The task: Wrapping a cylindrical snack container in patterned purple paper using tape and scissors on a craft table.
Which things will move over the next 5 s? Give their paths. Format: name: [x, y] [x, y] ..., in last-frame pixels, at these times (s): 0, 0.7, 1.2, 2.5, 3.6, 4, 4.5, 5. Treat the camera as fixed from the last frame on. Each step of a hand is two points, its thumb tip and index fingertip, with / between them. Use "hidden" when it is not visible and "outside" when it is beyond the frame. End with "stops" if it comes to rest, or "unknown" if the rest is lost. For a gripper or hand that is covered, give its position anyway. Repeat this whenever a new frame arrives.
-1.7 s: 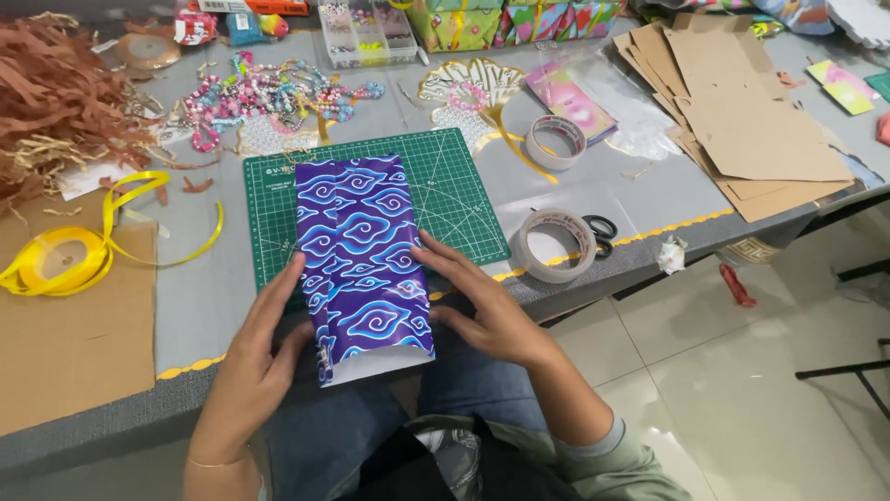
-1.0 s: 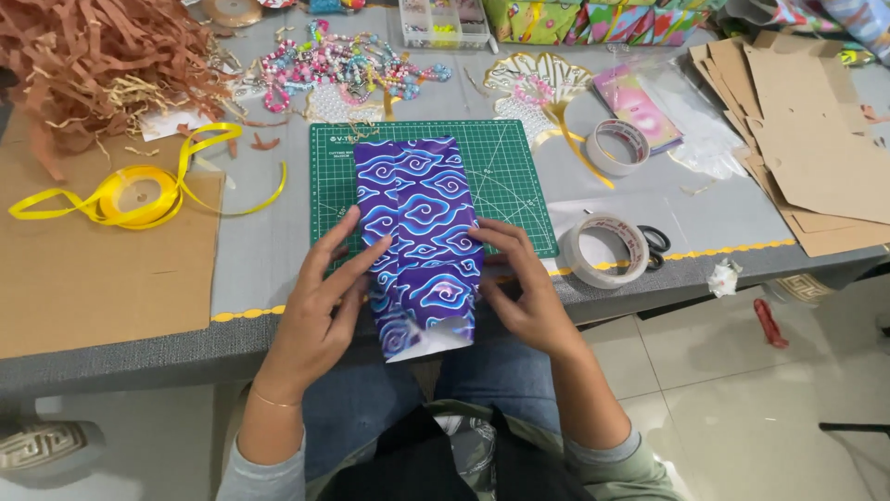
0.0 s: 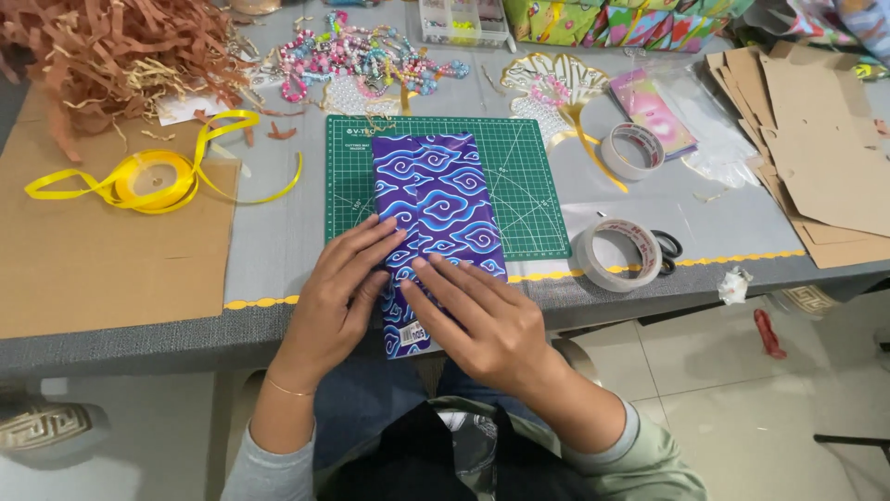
package in purple patterned wrapping paper: [438, 234] [450, 236] [445, 236] [448, 203] [450, 205] [446, 204] [450, 207] [444, 201]
left hand: [382, 269]/[409, 233] [391, 286]/[384, 238] [410, 288]/[400, 218] [454, 260]/[416, 193] [454, 242]/[482, 201] [447, 262]/[500, 256] [446, 261]/[490, 225] [435, 254]/[459, 256]
right hand: [418, 306]/[398, 290] [516, 284]/[518, 239] [492, 281]/[507, 232] [528, 264]/[537, 234] [432, 330]/[441, 292] [499, 315]/[499, 318] [497, 254]/[492, 227] [490, 244]/[474, 206]

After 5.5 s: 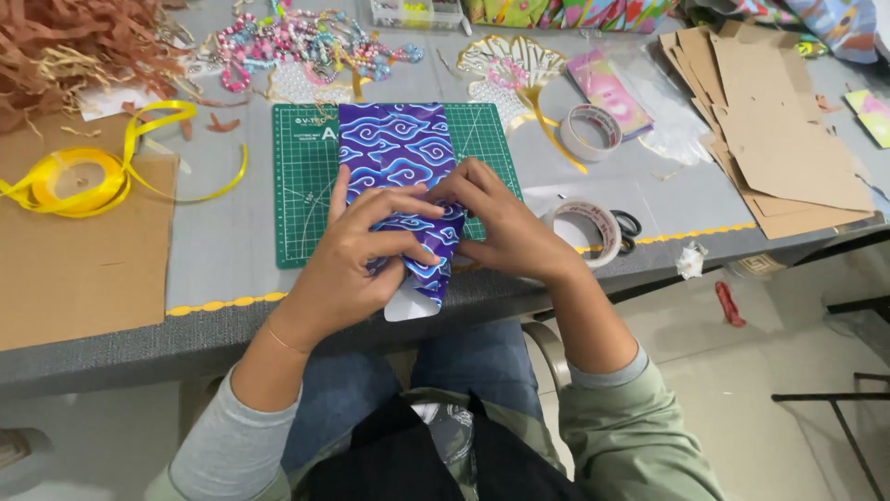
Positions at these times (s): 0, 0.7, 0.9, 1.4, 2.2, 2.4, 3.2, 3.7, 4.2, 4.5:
package in purple patterned wrapping paper: [399, 192] [402, 191] [401, 192] [404, 191] [411, 177] [414, 186] stops
left hand: [405, 251]/[431, 272] [393, 241]/[323, 163] [398, 248]/[331, 159] [396, 251]/[333, 158] [413, 233]/[370, 179] [418, 240]/[345, 166] [427, 272]/[368, 232] [401, 269]/[407, 281] [410, 271]/[418, 268] [410, 275]/[419, 270]
right hand: [467, 243]/[430, 203] [434, 235]/[424, 197] [438, 231]/[428, 198] [439, 237]/[427, 192] [392, 258]/[389, 232] [382, 262]/[376, 236] [441, 239]/[439, 232] [444, 229]/[423, 221] [438, 240]/[417, 228] [433, 234]/[412, 221]

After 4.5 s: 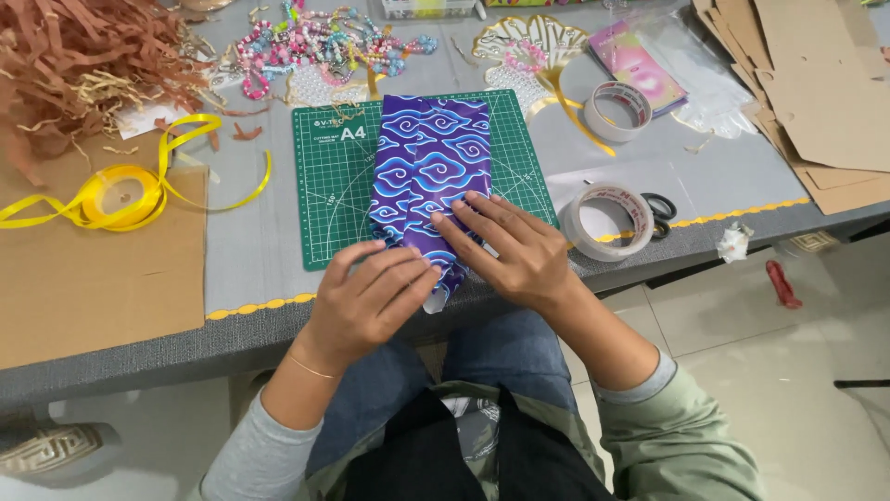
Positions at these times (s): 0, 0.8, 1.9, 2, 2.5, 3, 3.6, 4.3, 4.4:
package in purple patterned wrapping paper: [431, 189] [433, 187] [431, 183] [431, 184] [432, 183] [436, 185] [434, 181] [430, 169] [428, 168]
left hand: [430, 275]/[439, 270] [417, 241]/[413, 256] [412, 260]/[408, 257] [412, 262]/[409, 258] [413, 258]/[410, 255] [419, 249]/[419, 243] [437, 238]/[441, 211] [422, 238]/[432, 220] [420, 230]/[430, 218]
right hand: [451, 232]/[429, 221] [435, 252]/[446, 254] [448, 274]/[443, 255] [446, 273]/[443, 256] [444, 307]/[439, 275] [434, 307]/[434, 297] [431, 296]/[435, 289] [441, 228]/[445, 232] [439, 228]/[445, 229]

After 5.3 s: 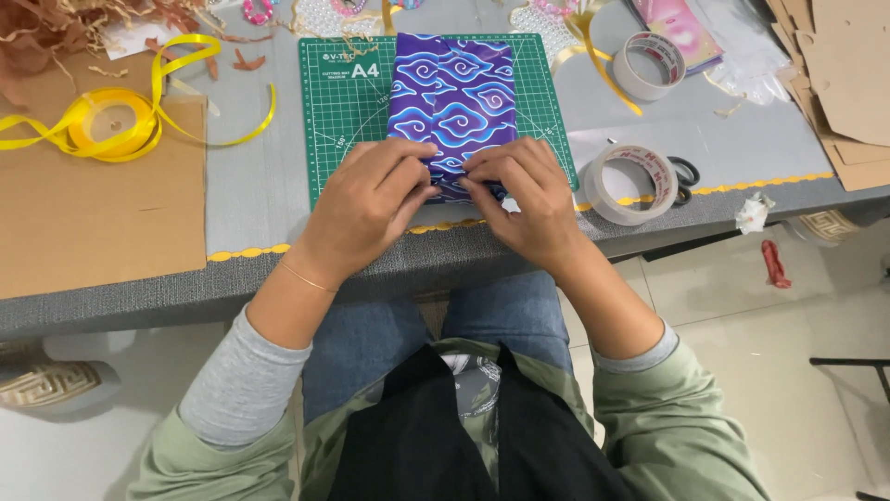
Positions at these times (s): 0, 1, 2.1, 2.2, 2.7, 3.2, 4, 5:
package in purple patterned wrapping paper: [452, 113] [438, 111] [440, 112] [439, 114] [439, 112] [440, 109] [441, 138] [446, 151]
large clear tape roll: [631, 184] [631, 184] [631, 184] [631, 184] [631, 184] [631, 184] [627, 186] [534, 327]
left hand: [431, 185]/[426, 185] [459, 196]/[460, 162] [462, 170]/[456, 170] [461, 171]/[455, 169] [458, 172]/[451, 171] [444, 176]/[447, 175] [474, 225]/[480, 193] [529, 373]/[527, 354]
right hand: [466, 173]/[468, 179] [473, 187]/[477, 149] [484, 189]/[505, 179] [471, 183]/[478, 180] [469, 173]/[464, 173] [464, 168]/[459, 167] [612, 219]/[615, 212] [582, 334]/[551, 304]

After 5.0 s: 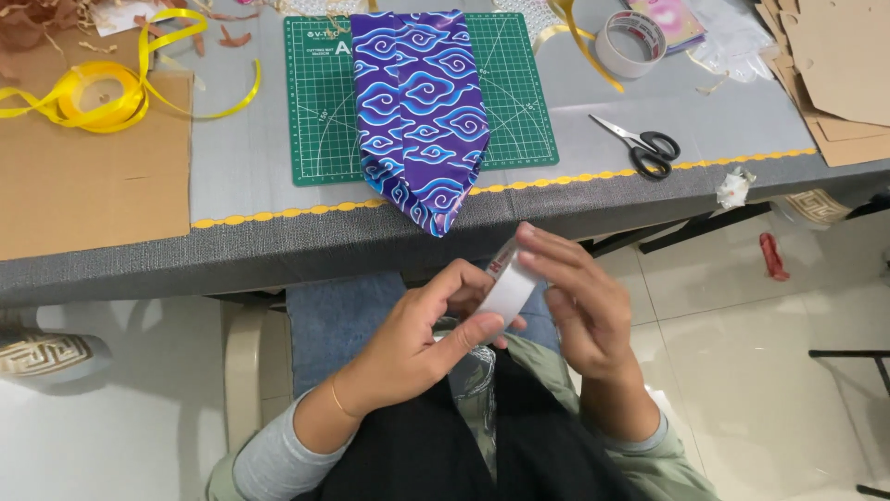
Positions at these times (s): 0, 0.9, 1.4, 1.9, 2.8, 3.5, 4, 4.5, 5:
large clear tape roll: [506, 283] [518, 298] [511, 285] [534, 302] [524, 292] [522, 291] [501, 271] [498, 275] [494, 277]
left hand: [496, 321]/[498, 308] [520, 357]/[520, 329] [508, 352]/[503, 323] [522, 378]/[530, 330] [510, 331]/[524, 323] [521, 342]/[534, 336] [515, 320]/[528, 310] [522, 315]/[536, 307] [515, 335]/[506, 318]
right hand: [553, 289]/[523, 261] [547, 275]/[542, 262] [519, 354]/[511, 343] [566, 298]/[553, 287] [558, 261]/[563, 255] [557, 279]/[560, 276] [565, 316]/[558, 307] [557, 311]/[555, 309] [554, 315]/[553, 280]

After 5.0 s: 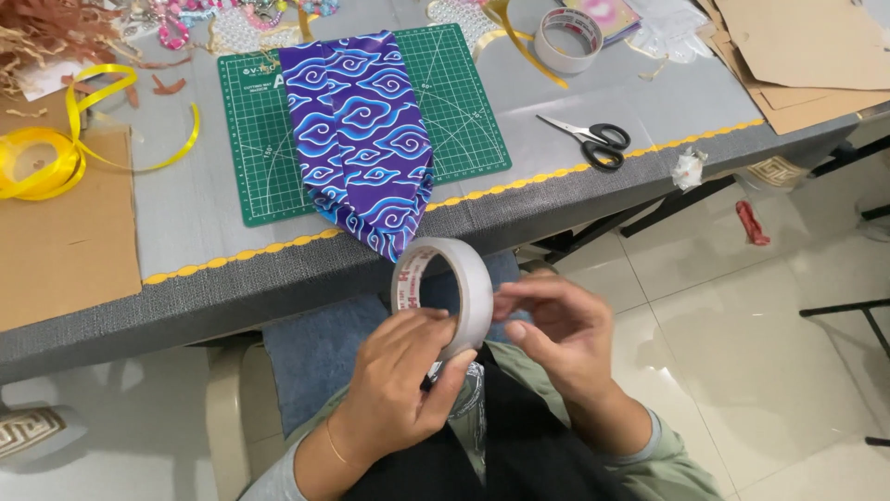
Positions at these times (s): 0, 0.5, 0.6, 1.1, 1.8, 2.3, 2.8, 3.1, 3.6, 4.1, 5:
large clear tape roll: [441, 296] [446, 303] [445, 304] [438, 305] [440, 307] [437, 306] [431, 309] [432, 303] [460, 295] [508, 230] [536, 176]
left hand: [468, 353]/[460, 336] [470, 360]/[470, 337] [470, 360]/[468, 338] [468, 356]/[469, 336] [471, 355]/[471, 338] [466, 355]/[466, 336] [461, 356]/[461, 341] [463, 349]/[461, 333] [485, 342]/[483, 326] [520, 260]/[526, 244] [556, 207]/[558, 197]
right hand: [507, 326]/[503, 290] [501, 319]/[500, 310] [500, 321]/[499, 312] [498, 319]/[496, 310] [501, 322]/[498, 308] [494, 320]/[492, 312] [488, 309]/[496, 312] [490, 316]/[488, 305] [513, 300]/[521, 290] [570, 212]/[555, 212] [578, 152]/[577, 156]

